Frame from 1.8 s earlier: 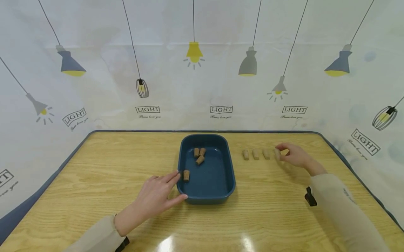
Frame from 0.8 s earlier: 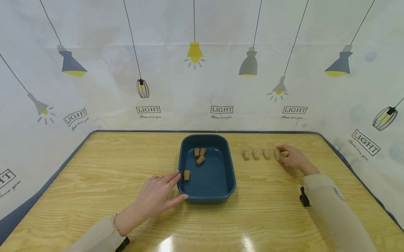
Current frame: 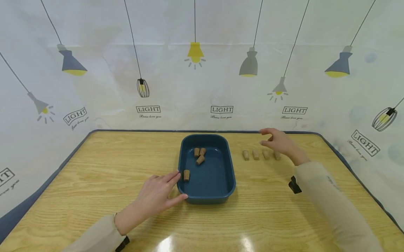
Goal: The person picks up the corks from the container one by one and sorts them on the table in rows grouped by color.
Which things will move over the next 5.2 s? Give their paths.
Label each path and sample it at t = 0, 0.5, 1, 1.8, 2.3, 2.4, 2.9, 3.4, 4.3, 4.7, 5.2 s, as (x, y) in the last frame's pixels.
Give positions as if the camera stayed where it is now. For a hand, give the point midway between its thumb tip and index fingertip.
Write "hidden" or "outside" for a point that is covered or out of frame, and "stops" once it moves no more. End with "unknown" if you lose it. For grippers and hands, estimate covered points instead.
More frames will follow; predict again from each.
dark brown cork: (196, 152) (196, 152) (196, 152) (196, 152) (196, 152) (196, 152) (197, 152) (197, 152) (196, 149) (199, 138) (207, 134)
right hand: (258, 136) (230, 143) (208, 142) (192, 139) (195, 146) (195, 148) (196, 149) (195, 150) (195, 147) (197, 137) (205, 134)

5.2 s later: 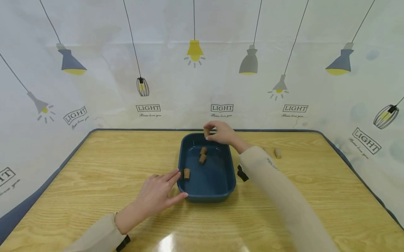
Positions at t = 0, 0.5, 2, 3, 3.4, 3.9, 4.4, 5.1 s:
dark brown cork: (206, 133) (217, 139) (248, 163) (249, 169) stops
right hand: (205, 133) (216, 138) (245, 160) (247, 166) (248, 166) (247, 157) (234, 149) (212, 143)

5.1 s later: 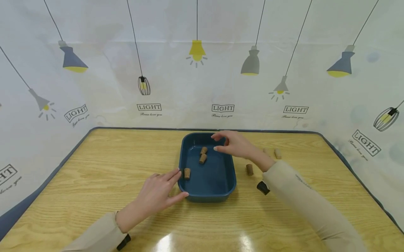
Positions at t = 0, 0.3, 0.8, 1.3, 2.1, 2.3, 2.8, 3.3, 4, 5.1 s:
dark brown cork: (204, 150) (204, 150) (204, 150) (204, 150) (203, 152) (204, 151) (204, 150) (204, 148) (208, 129) (223, 140)
right hand: (213, 143) (204, 133) (198, 128) (197, 136) (203, 144) (203, 146) (203, 148) (202, 145) (205, 131) (220, 141)

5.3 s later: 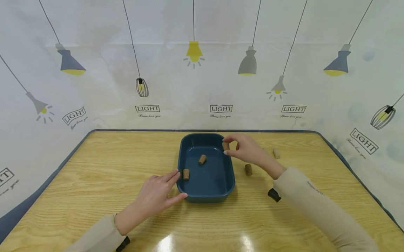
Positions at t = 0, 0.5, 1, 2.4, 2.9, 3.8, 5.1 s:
dark brown cork: (226, 146) (243, 154) (256, 161) (260, 168) stops
right hand: (223, 146) (239, 153) (253, 160) (256, 165) (256, 165) (246, 161) (207, 141)

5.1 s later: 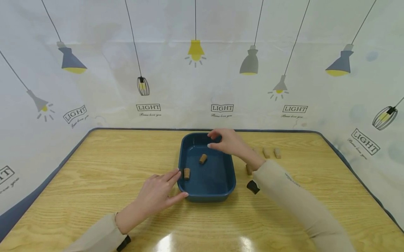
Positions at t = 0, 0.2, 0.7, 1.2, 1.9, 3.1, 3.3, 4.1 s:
dark brown cork: (203, 159) (203, 159) (203, 159) (203, 159) (202, 159) (204, 141) (208, 142) (221, 152)
right hand: (208, 140) (205, 135) (199, 136) (198, 146) (202, 155) (203, 140) (206, 141) (219, 150)

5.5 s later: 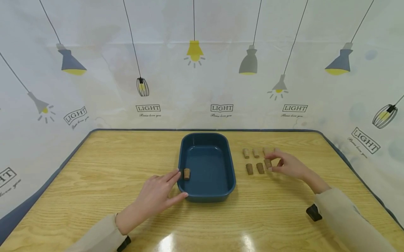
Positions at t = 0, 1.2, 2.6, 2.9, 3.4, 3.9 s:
right hand: (264, 161) (268, 165) (216, 155) (207, 158) (194, 156) (190, 152)

